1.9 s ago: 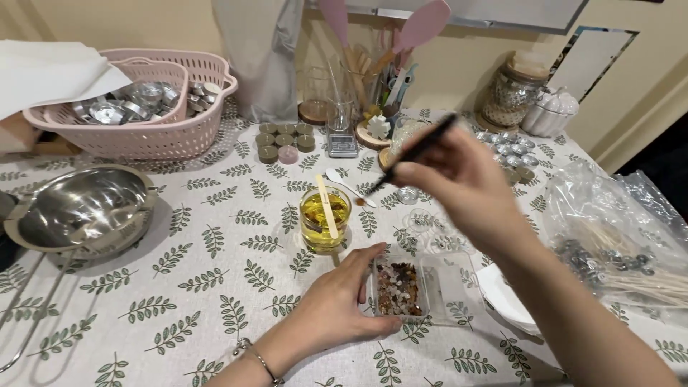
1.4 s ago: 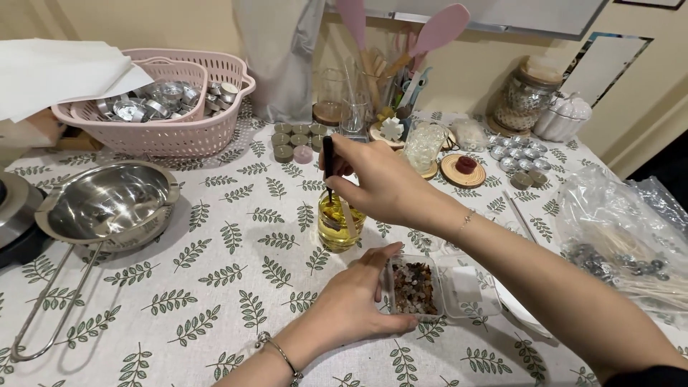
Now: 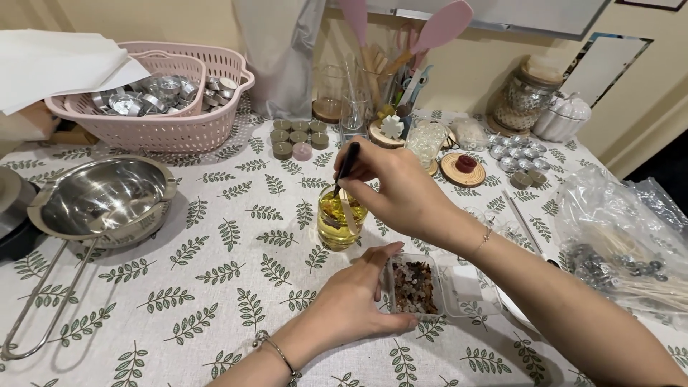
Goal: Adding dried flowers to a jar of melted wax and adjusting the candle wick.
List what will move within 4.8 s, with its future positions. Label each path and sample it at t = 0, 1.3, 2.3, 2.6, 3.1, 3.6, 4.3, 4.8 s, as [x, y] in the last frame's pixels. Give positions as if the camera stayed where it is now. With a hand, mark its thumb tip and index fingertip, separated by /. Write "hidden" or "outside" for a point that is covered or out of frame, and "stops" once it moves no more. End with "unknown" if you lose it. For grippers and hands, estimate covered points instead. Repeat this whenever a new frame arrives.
black tweezers: [346, 168] [469, 169] [454, 272] [453, 278] [492, 219] [397, 175] [358, 176] [387, 169]
small dark red dried flower piece: hidden hidden hidden [434, 312] [438, 253] [357, 208] hidden hidden
left hand: [412, 328]/[392, 245] [414, 330]/[396, 244] [422, 339]/[402, 245] [420, 339]/[400, 246] [419, 336]/[397, 246] stops
right hand: [344, 183]/[342, 170] [450, 191]/[452, 169] [449, 291]/[442, 271] [447, 294]/[445, 284] [487, 230]/[485, 214] [387, 191]/[389, 173] [349, 193]/[355, 175] [377, 186]/[378, 164]

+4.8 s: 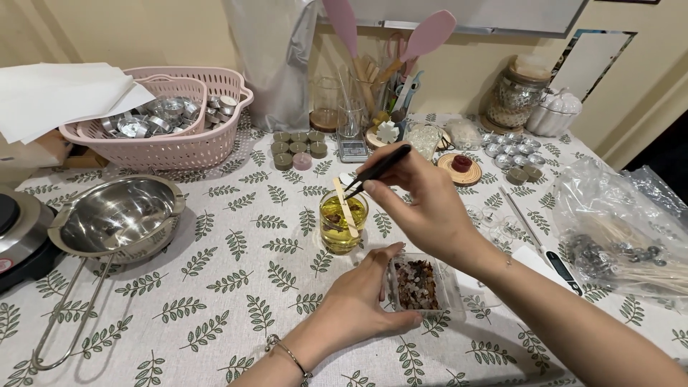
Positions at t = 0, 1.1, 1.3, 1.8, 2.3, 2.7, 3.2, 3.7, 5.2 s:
black tweezers: [376, 170] [465, 203] [469, 217] [466, 220] [468, 224] [467, 231] [467, 232] [491, 269] [460, 259]
left hand: [418, 324]/[393, 245] [417, 328]/[393, 246] [418, 328]/[394, 245] [419, 329]/[394, 246] [418, 329]/[395, 245] [421, 331]/[394, 247] [423, 334]/[388, 245] [423, 339]/[389, 245] [415, 320]/[379, 237]
right hand: [369, 186]/[368, 166] [458, 219]/[457, 198] [462, 232]/[460, 212] [459, 236]/[457, 215] [462, 239]/[460, 218] [462, 247]/[458, 226] [468, 241]/[473, 217] [487, 279]/[493, 261] [457, 269]/[453, 248]

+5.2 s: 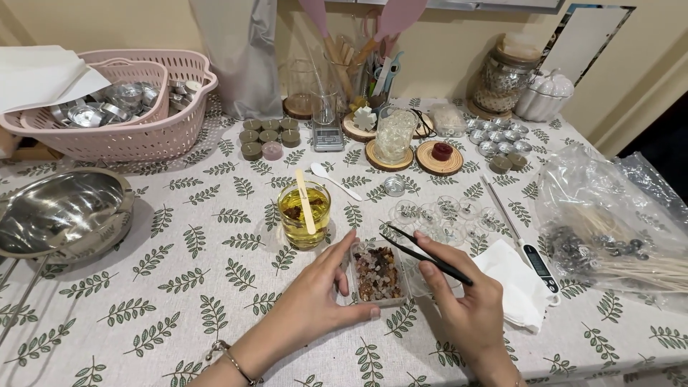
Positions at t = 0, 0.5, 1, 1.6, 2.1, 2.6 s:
black tweezers: [428, 255] [434, 249] [446, 257] [424, 262] [395, 265] [489, 267]
clear plastic box of dried flowers: [377, 273] [374, 273] [377, 278] [377, 279] [378, 281] [386, 283]
left hand: [379, 319]/[349, 232] [376, 316]/[349, 228] [387, 328]/[352, 221] [391, 325]/[360, 236] [360, 268]/[359, 248] [393, 335]/[361, 244]
right hand: [424, 265]/[422, 243] [429, 263]/[431, 237] [461, 269]/[449, 248] [450, 274]/[425, 259] [400, 290]/[396, 264] [508, 260]/[478, 257]

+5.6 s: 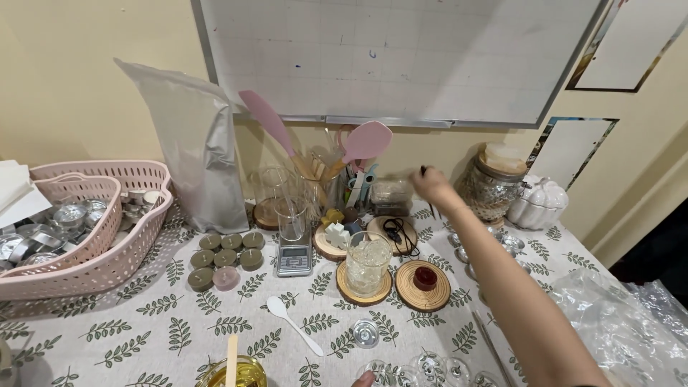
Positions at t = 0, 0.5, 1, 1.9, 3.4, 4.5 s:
black tweezers: [429, 191] [378, 168] [371, 193] [362, 222] stops
wooden wick holder stick: [231, 363] [231, 363] [231, 363] [231, 363] [264, 377] [266, 380]
right hand: [406, 185]/[413, 196] [390, 153]/[388, 148] [377, 185]/[369, 166] outside outside outside

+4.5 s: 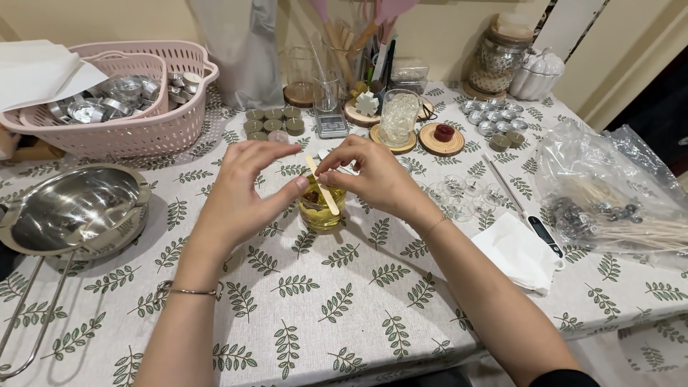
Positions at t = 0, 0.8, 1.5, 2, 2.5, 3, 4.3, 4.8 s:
left hand: [308, 187]/[297, 149] [330, 213]/[306, 164] [330, 213]/[307, 163] [327, 206]/[304, 159] [327, 210]/[306, 160] [317, 194]/[297, 148] [263, 165]/[265, 141] [253, 181]/[254, 168]
right hand: [321, 179]/[321, 175] [322, 180]/[321, 173] [322, 177]/[320, 168] [323, 176]/[321, 168] [323, 178]/[320, 170] [323, 179]/[320, 171] [359, 150]/[353, 145] [392, 184]/[386, 178]

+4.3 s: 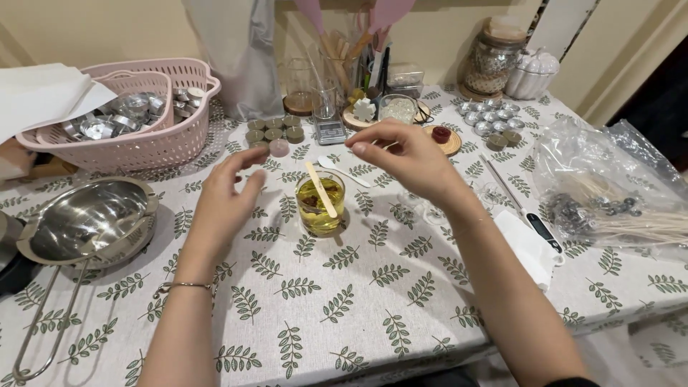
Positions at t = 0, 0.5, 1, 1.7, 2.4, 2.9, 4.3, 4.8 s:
wooden wick holder stick: [320, 189] [320, 189] [320, 189] [320, 189] [337, 191] [338, 193] [334, 194] [341, 188]
left hand: [263, 172]/[265, 149] [255, 187]/[255, 176] [270, 213]/[271, 205] [328, 193]/[323, 184] [339, 183]/[330, 176] [344, 183]/[333, 176] [336, 181]/[326, 177] [332, 179]/[320, 173]
right hand: [354, 153]/[349, 149] [388, 185]/[383, 181] [381, 198]/[367, 190] [380, 186]/[374, 181] [369, 167]/[364, 163] [387, 166]/[382, 164] [354, 227]/[358, 191] [353, 223]/[354, 203]

